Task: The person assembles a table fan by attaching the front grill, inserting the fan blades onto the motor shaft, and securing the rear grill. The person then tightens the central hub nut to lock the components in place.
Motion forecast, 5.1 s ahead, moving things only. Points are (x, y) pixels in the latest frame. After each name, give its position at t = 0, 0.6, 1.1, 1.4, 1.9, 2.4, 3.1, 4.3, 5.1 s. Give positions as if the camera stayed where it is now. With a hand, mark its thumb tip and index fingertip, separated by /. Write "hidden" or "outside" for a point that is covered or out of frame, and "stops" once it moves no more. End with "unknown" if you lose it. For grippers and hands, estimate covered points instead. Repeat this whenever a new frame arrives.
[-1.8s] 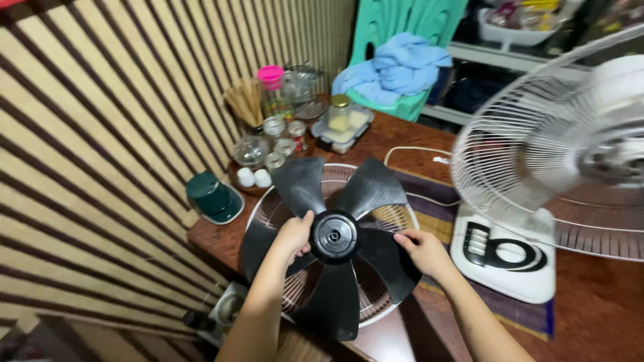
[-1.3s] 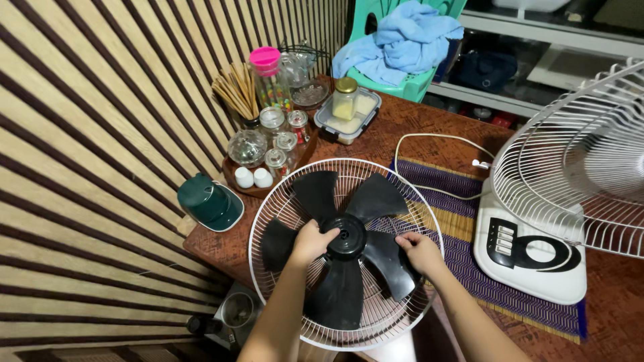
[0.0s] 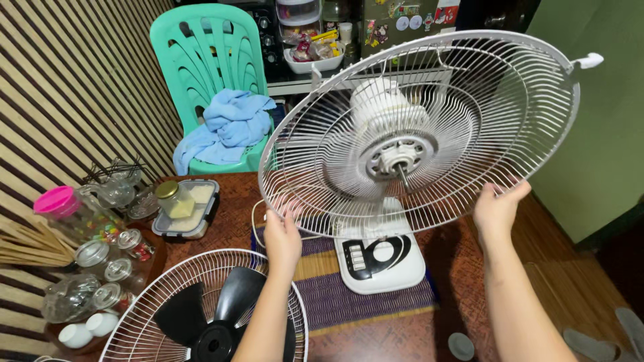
white rear fan grill with clips: (408, 146) (405, 141) (409, 143) (410, 136) (413, 133) stops
left hand: (288, 212)/(285, 204) (282, 209)/(228, 188) (323, 135)/(309, 97) (302, 127)/(305, 111) (294, 139)/(304, 110) (296, 136)/(303, 111) (295, 138)/(302, 113) (294, 141)/(305, 113) (290, 144)/(306, 112)
right hand: (488, 185)/(520, 175) (478, 196)/(495, 185) (412, 151)/(415, 155) (408, 140)/(404, 146) (413, 134)/(390, 149) (410, 132)/(399, 142) (403, 138)/(420, 151) (394, 165)/(389, 153) (420, 146)/(413, 158)

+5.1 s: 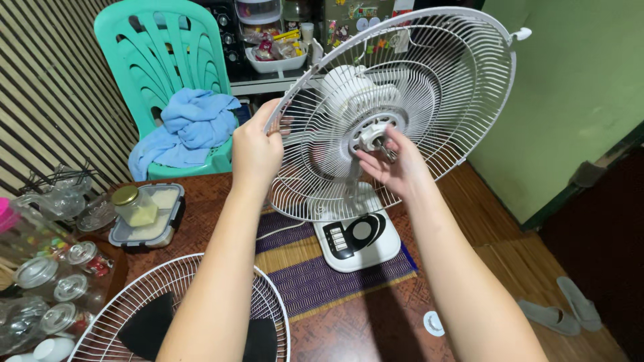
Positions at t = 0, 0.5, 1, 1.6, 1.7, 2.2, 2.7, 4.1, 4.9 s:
white rear fan grill with clips: (384, 123) (383, 120) (384, 122) (385, 119) (385, 120) (384, 124) (386, 125) (356, 136) (391, 157)
white lobed hub nut: (375, 138) (375, 136) (377, 138) (375, 131) (378, 134) (377, 140) (379, 137) (448, 286) (449, 286)
left hand: (270, 132)/(284, 98) (274, 124)/(284, 97) (271, 129)/(282, 97) (271, 131)/(282, 96) (271, 128)/(282, 97) (269, 130)/(280, 100) (273, 123)/(281, 100) (253, 136)/(264, 122) (249, 181)/(252, 162)
right hand: (391, 130)/(385, 142) (355, 168)/(355, 158) (397, 131)/(377, 146) (372, 151)/(369, 129) (367, 162)/(361, 146) (417, 146)/(395, 156) (374, 152)/(375, 134) (447, 255)/(468, 236) (478, 190)/(466, 190)

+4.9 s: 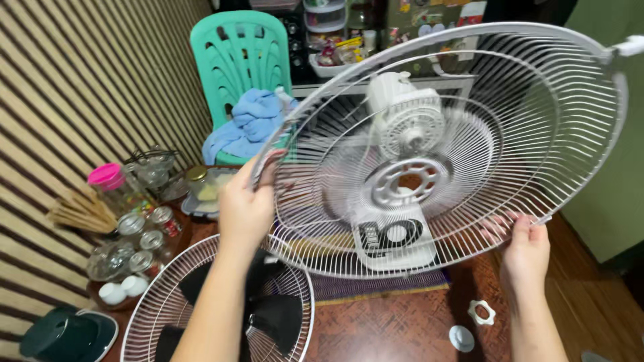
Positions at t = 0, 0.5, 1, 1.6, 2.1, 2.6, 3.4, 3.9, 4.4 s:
white rear fan grill with clips: (423, 166) (280, 243) (237, 305) (225, 320) stops
white lobed hub nut: (482, 313) (482, 313) (482, 313) (482, 313) (482, 313) (482, 313) (494, 331) (478, 325) (465, 328)
round white blade cap: (461, 338) (461, 338) (461, 338) (461, 338) (461, 338) (461, 338) (475, 356) (443, 338) (432, 328)
left hand: (272, 167)/(277, 152) (139, 287)/(152, 271) outside/(120, 349) outside (115, 339)/(115, 342) (349, 303)/(353, 279) outside/(477, 345) (445, 349)/(439, 328) (370, 267)/(360, 252)
right hand: (525, 216)/(512, 213) (409, 219)/(399, 226) (328, 253)/(332, 261) (304, 265)/(308, 260) (312, 259)/(316, 257) (366, 273)/(345, 264) (488, 343)/(501, 324) (475, 336)/(495, 320) (431, 243)/(439, 236)

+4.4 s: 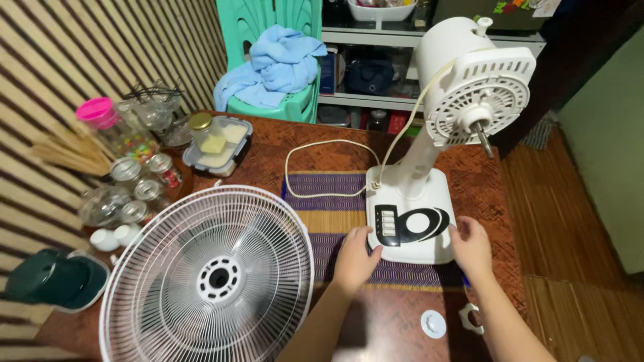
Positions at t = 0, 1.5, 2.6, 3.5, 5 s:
white rear fan grill with clips: (215, 282) (215, 282) (215, 282) (223, 277) (476, 133)
white table fan body: (423, 166) (437, 163) (417, 177) stops
left hand: (379, 246)/(369, 228) (390, 280)/(355, 230) (336, 245)/(337, 254) (107, 306)/(108, 301) (301, 96)/(306, 74)
right hand: (449, 225)/(459, 219) (411, 157)/(423, 148) (387, 196)/(386, 194) (301, 227)/(309, 221) (637, 221)/(615, 209)

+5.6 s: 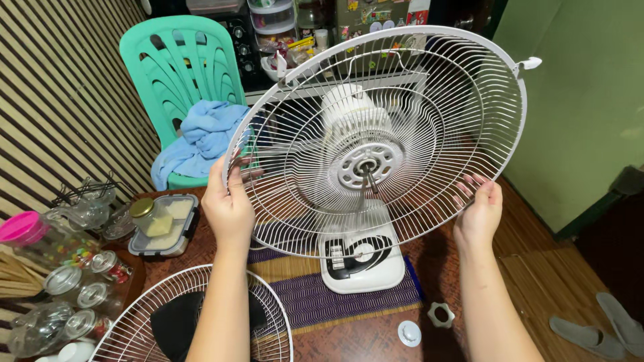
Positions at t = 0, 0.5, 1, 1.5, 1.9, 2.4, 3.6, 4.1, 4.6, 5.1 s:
white rear fan grill with clips: (372, 153) (372, 144) (373, 147) (373, 150) (368, 151) (371, 147) (360, 144) (360, 145) (364, 143) (367, 139)
white lobed hub nut: (441, 315) (441, 315) (441, 315) (441, 315) (441, 315) (441, 315) (441, 315) (437, 314) (394, 221) (360, 172)
left hand: (236, 167)/(236, 151) (237, 159)/(236, 143) (238, 166)/(238, 151) (251, 168)/(245, 158) (248, 166)/(242, 160) (255, 175)/(205, 164) (344, 188)/(364, 134) (349, 186)/(365, 137) (343, 182)/(363, 133) (341, 165)/(364, 132)
right hand: (490, 182)/(478, 177) (490, 174)/(477, 170) (495, 173)/(481, 170) (492, 172)/(479, 168) (381, 189)/(409, 161) (339, 181)/(387, 148) (450, 268)/(468, 252) (425, 323)/(447, 310) (380, 238)/(413, 217) (351, 188)/(380, 171)

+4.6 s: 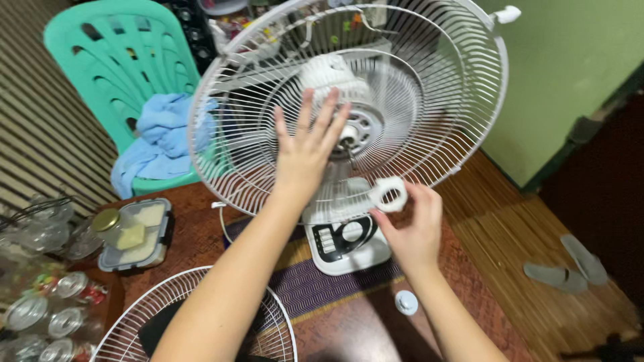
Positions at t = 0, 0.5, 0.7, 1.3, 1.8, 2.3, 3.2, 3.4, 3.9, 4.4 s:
white lobed hub nut: (388, 194) (348, 147) (347, 146) (345, 144) (342, 141) (343, 143) (341, 143) (343, 143) stops
left hand: (329, 161)/(345, 106) (326, 144)/(346, 104) (323, 141)/(345, 102) (325, 143)/(345, 103) (326, 157)/(344, 105) (322, 144)/(342, 105) (322, 142)/(343, 103) (320, 140)/(342, 104) (323, 143)/(343, 104) (327, 145)/(342, 103)
right hand: (375, 213)/(406, 187) (339, 166)/(367, 144) (335, 162)/(366, 141) (335, 159)/(363, 135) (343, 160)/(357, 127) (331, 157)/(368, 129) (345, 162)/(355, 128) (340, 160)/(357, 129) (330, 151)/(360, 145) (335, 153)/(360, 155)

